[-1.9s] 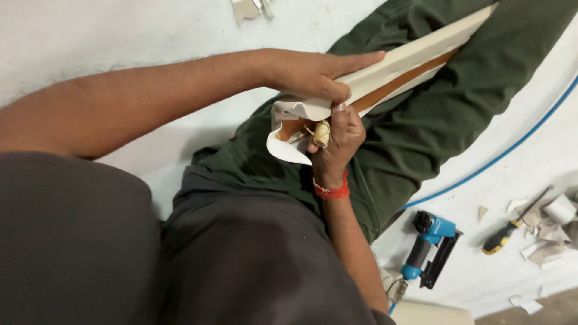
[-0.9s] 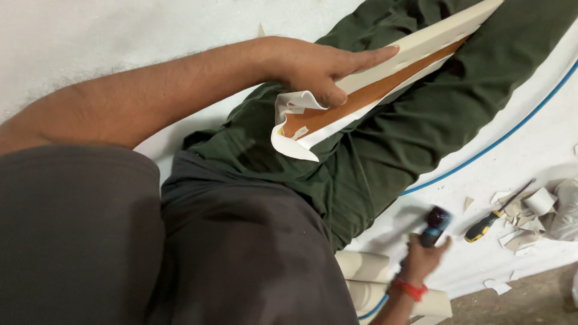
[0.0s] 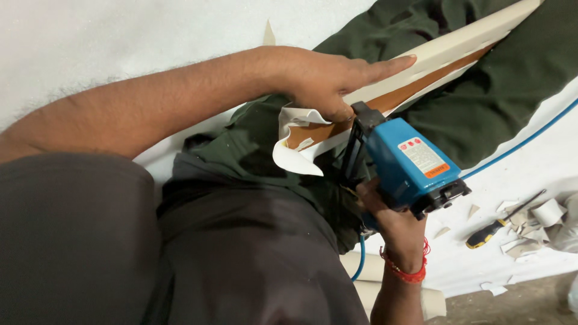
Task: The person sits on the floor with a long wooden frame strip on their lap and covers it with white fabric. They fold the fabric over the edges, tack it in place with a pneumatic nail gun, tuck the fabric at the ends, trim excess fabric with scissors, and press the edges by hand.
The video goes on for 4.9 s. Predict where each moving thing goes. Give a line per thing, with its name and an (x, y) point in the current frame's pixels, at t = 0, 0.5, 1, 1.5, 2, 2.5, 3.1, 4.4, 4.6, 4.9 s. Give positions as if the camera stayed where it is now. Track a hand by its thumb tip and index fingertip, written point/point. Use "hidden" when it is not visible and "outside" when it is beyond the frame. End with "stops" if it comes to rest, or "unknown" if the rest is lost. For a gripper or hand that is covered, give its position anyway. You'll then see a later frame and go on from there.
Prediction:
wooden frame strip covered in cream fabric: (399, 85) (395, 85) (393, 85) (393, 85) (398, 80) (387, 101) (384, 91) (381, 90) (387, 87) (414, 38)
blue pneumatic nail gun: (400, 164) (428, 167) (422, 149) (442, 142) (479, 238) (421, 225) stops
left hand: (342, 118)/(410, 53) (336, 112)/(404, 53) (336, 110)/(410, 53) (335, 111)/(404, 54) (351, 113)/(407, 52) (294, 108)/(309, 93) (306, 134)/(312, 120) (306, 142)/(299, 94) (315, 138)/(313, 86) (314, 82)/(319, 29)
right hand: (362, 190)/(369, 187) (380, 186)/(391, 170) (378, 179)/(386, 160) (392, 171)/(403, 158) (448, 231)/(459, 233) (432, 218)/(461, 221) (338, 117)/(320, 115) (335, 109)/(324, 119) (342, 115)/(331, 113) (350, 67)/(336, 65)

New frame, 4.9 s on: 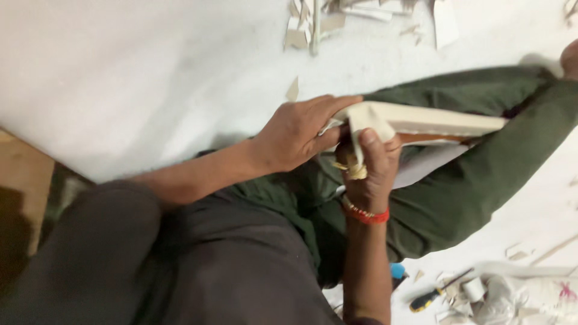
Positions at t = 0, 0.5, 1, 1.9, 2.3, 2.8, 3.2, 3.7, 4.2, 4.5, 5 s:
wooden frame strip covered in cream fabric: (419, 127) (406, 122) (408, 123) (407, 125) (407, 124) (408, 122) stops
left hand: (343, 135)/(354, 99) (330, 122)/(347, 88) (335, 123)/(347, 89) (331, 128)/(346, 98) (330, 126)/(344, 97) (330, 125)/(330, 101) (329, 120)/(329, 102) (338, 125)/(350, 89) (337, 118)/(343, 87) (337, 112)/(341, 91) (337, 122)/(345, 97)
right hand: (370, 132)/(356, 127) (368, 118)/(346, 131) (369, 119)/(357, 136) (346, 135)/(335, 145) (361, 127)/(346, 135) (374, 112)/(357, 119) (355, 123)/(343, 141) (387, 110)/(365, 119) (392, 97)/(368, 112) (378, 105)/(362, 116) (376, 105)/(352, 112)

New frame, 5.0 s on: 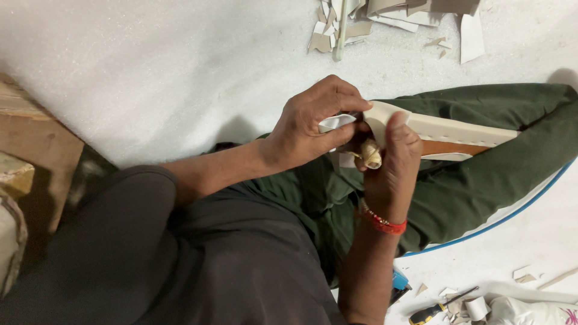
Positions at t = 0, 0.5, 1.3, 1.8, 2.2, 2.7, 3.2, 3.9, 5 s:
wooden frame strip covered in cream fabric: (432, 136) (431, 135) (432, 132) (431, 133) (432, 136) (342, 102) (327, 55) (400, 128) hidden
gold-handled scissors: hidden hidden hidden hidden hidden (334, 282) (334, 282) (313, 274) (328, 267)
left hand: (356, 129)/(367, 106) (354, 127)/(352, 104) (364, 115)/(355, 102) (357, 115)/(358, 97) (355, 112)/(351, 97) (277, 57)/(274, 50) (234, 11)/(227, 4) (337, 77)/(337, 60) unknown
right hand: (396, 115)/(371, 121) (395, 109)/(378, 120) (394, 109)/(373, 120) (394, 108)/(378, 122) (380, 116)/(360, 118) (385, 271)/(380, 266) (395, 313)/(397, 314) (288, 275)/(294, 275) (291, 266)/(310, 270)

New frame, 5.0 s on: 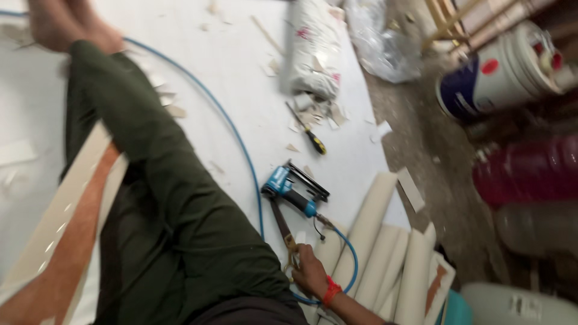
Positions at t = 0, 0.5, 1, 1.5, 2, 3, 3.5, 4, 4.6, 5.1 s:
wooden frame strip covered in cream fabric: hidden hidden (60, 257) (47, 248) (29, 253) (25, 255) (18, 259) (16, 266) (31, 253) (28, 256)
gold-handled scissors: (287, 237) (281, 219) (295, 249) (197, 233) (131, 224) (115, 212) (147, 193) (258, 112) (260, 121) (209, 158)
right hand: (296, 270)/(297, 250) (286, 245)/(292, 229) (301, 266)/(308, 281) (239, 246)/(241, 224) (182, 227)/(188, 200) (165, 197)/(170, 183) (188, 187)/(195, 172) (270, 129)/(282, 132) (277, 128)/(283, 126) (129, 205)/(131, 230)

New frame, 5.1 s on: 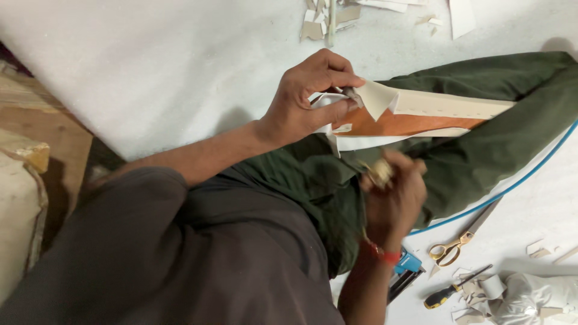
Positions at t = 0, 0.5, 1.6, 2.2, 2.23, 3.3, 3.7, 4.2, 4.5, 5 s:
wooden frame strip covered in cream fabric: (411, 115) (420, 113) (436, 116) (434, 113) (434, 112) (426, 124) stops
left hand: (353, 105)/(363, 84) (349, 115)/(363, 83) (384, 108)/(386, 109) (375, 114)/(379, 96) (375, 115)/(379, 96) (361, 119)/(354, 115) (372, 127)/(369, 124) (371, 131)/(379, 114) (374, 130)/(386, 105) (370, 133)/(387, 104)
right hand: (427, 169)/(389, 159) (372, 101)/(363, 124) (398, 109)/(385, 128) (396, 119)/(385, 129) (395, 117)/(384, 127) (372, 131)/(366, 136) (373, 137)/(365, 134) (372, 141)/(365, 139) (373, 140)/(365, 141) (379, 131)/(370, 154)

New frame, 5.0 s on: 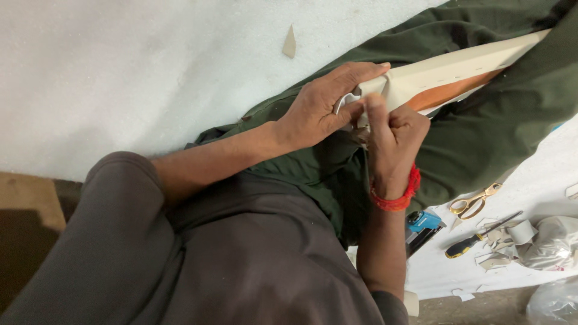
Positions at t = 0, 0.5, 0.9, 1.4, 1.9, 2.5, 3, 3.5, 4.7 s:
wooden frame strip covered in cream fabric: (438, 81) (439, 82) (435, 86) (437, 87) (437, 89) (436, 88) (436, 88) (428, 100) (422, 105)
left hand: (364, 103)/(380, 66) (358, 123)/(379, 67) (347, 123)/(380, 71) (351, 118)/(382, 83) (353, 116)/(379, 81) (354, 111)/(376, 79) (358, 118)/(374, 75) (353, 123)/(364, 97) (365, 125)/(374, 99)
right hand: (376, 97)/(369, 125) (382, 96)/(368, 113) (378, 113)/(361, 133) (379, 115)/(361, 125) (379, 114)/(365, 122) (369, 120)/(369, 126) (369, 116)/(366, 125) (363, 118)/(359, 132) (401, 227)/(431, 239)

